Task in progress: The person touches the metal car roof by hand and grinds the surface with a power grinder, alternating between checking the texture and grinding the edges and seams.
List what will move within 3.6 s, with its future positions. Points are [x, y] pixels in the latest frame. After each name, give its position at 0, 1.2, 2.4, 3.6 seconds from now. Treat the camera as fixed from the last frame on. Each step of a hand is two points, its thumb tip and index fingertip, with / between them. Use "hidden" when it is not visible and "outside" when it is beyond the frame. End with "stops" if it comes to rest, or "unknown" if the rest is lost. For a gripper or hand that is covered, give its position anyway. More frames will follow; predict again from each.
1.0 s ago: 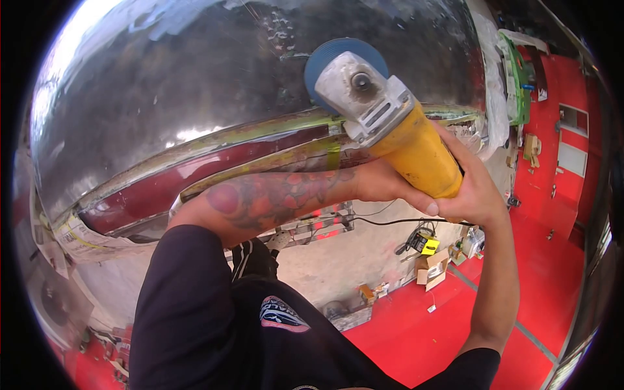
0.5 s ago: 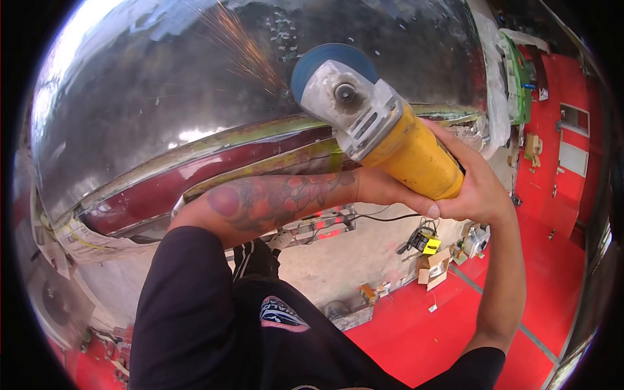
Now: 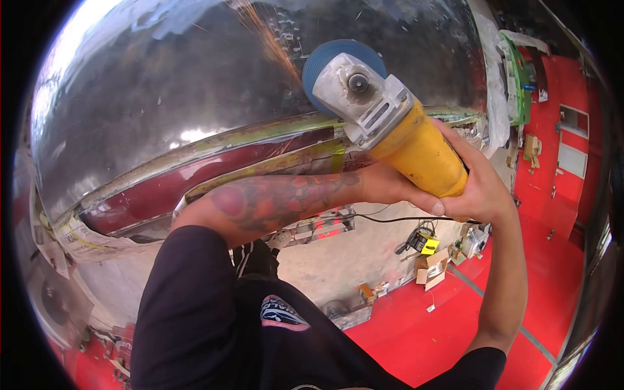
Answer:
yellow angle grinder with blue disc: [392, 125] [379, 115] [399, 83] [394, 90]
left hand: [439, 216]/[451, 179] [439, 206]/[453, 162] [448, 175]/[461, 144] [446, 175]/[458, 154]
right hand: [429, 209]/[423, 122] [430, 196]/[419, 107] [432, 177]/[431, 87] [429, 188]/[425, 93]

